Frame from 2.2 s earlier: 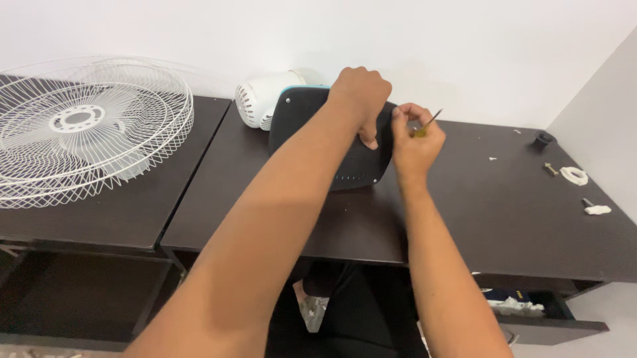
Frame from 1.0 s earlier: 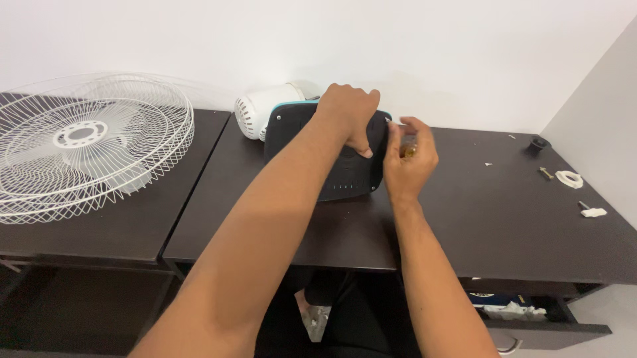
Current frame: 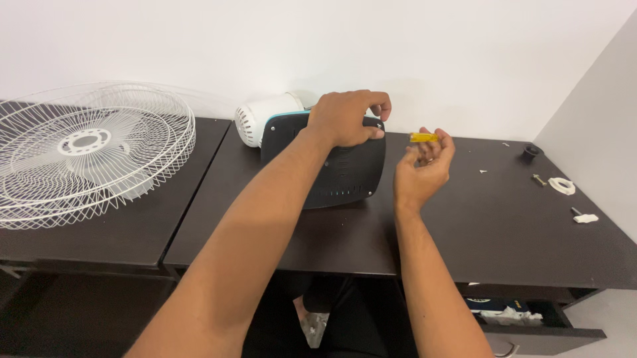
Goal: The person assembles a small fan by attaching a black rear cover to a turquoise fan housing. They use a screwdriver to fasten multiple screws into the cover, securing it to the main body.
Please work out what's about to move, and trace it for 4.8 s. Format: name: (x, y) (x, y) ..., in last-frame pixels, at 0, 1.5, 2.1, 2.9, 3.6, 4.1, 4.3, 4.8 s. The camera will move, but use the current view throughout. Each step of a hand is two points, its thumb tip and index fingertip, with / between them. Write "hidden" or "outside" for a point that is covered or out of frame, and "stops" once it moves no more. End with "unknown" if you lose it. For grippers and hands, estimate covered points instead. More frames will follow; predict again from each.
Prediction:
yellow-handled screwdriver: (423, 137) (414, 140) (404, 137) (400, 134) (399, 135) (400, 135) (395, 136) (381, 136)
right hand: (421, 140)/(437, 129) (402, 135)/(431, 123) (414, 141)/(426, 117) (412, 143)/(419, 113) (401, 134)/(414, 118) (399, 131)/(408, 128) (390, 132)/(406, 122) (375, 137)/(388, 133)

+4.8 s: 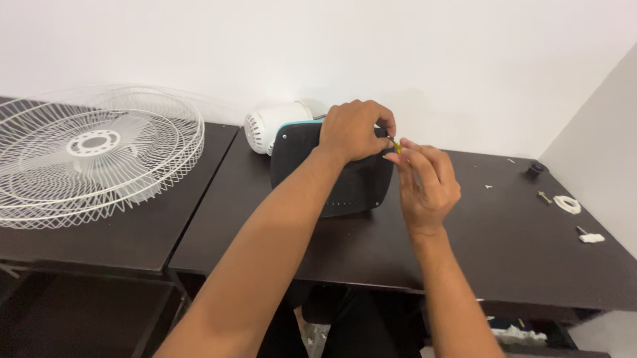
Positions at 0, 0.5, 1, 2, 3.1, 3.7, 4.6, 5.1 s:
yellow-handled screwdriver: (397, 148) (410, 143) (417, 153) (405, 152) (408, 148) (408, 151) (413, 150) (407, 148)
right hand: (390, 148)/(405, 145) (431, 141)/(420, 121) (405, 149)/(431, 160) (399, 158)/(412, 137) (399, 155)/(415, 138) (398, 150)/(409, 139) (400, 144)/(418, 152) (402, 153)/(411, 150)

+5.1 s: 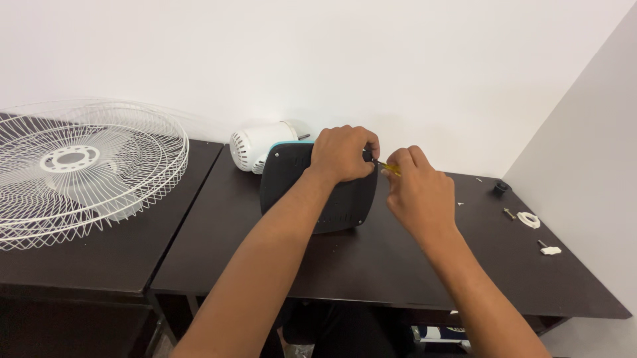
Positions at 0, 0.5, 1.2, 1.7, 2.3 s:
right hand: (386, 172)/(395, 169) (389, 170)/(400, 159) (383, 159)/(394, 165) (388, 167)/(396, 170) (387, 166)/(399, 169)

